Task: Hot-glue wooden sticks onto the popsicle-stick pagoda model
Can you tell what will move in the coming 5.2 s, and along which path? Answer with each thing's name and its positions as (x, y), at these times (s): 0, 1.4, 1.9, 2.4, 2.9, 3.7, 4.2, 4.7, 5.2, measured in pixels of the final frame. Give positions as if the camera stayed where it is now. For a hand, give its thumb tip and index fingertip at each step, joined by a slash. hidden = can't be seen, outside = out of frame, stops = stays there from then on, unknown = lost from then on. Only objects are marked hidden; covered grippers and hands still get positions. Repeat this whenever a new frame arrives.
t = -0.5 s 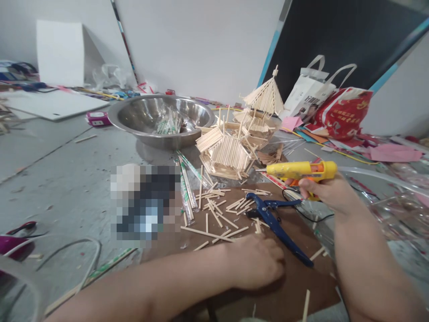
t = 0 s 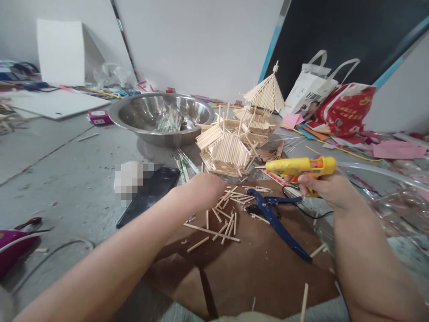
yellow hot glue gun: (303, 168) (300, 166) (293, 158) (267, 150) (267, 150) (279, 149) (283, 154) (286, 158) (282, 159)
short wooden stick: hidden (248, 170) (248, 164) (246, 162) (246, 161) (247, 163) (247, 161) (246, 165) (246, 165)
left hand: (215, 197)/(218, 201) (252, 176)/(248, 182) (253, 171)/(246, 177) (250, 168)/(244, 174) (249, 166)/(243, 173) (249, 167)/(241, 174) (248, 166)/(243, 174) (248, 170)/(243, 176) (248, 172)/(244, 177)
right hand: (295, 180)/(299, 183) (293, 176)/(291, 176) (291, 164)/(281, 163) (269, 153)/(261, 155) (270, 153)/(262, 155) (280, 152)/(272, 153) unknown

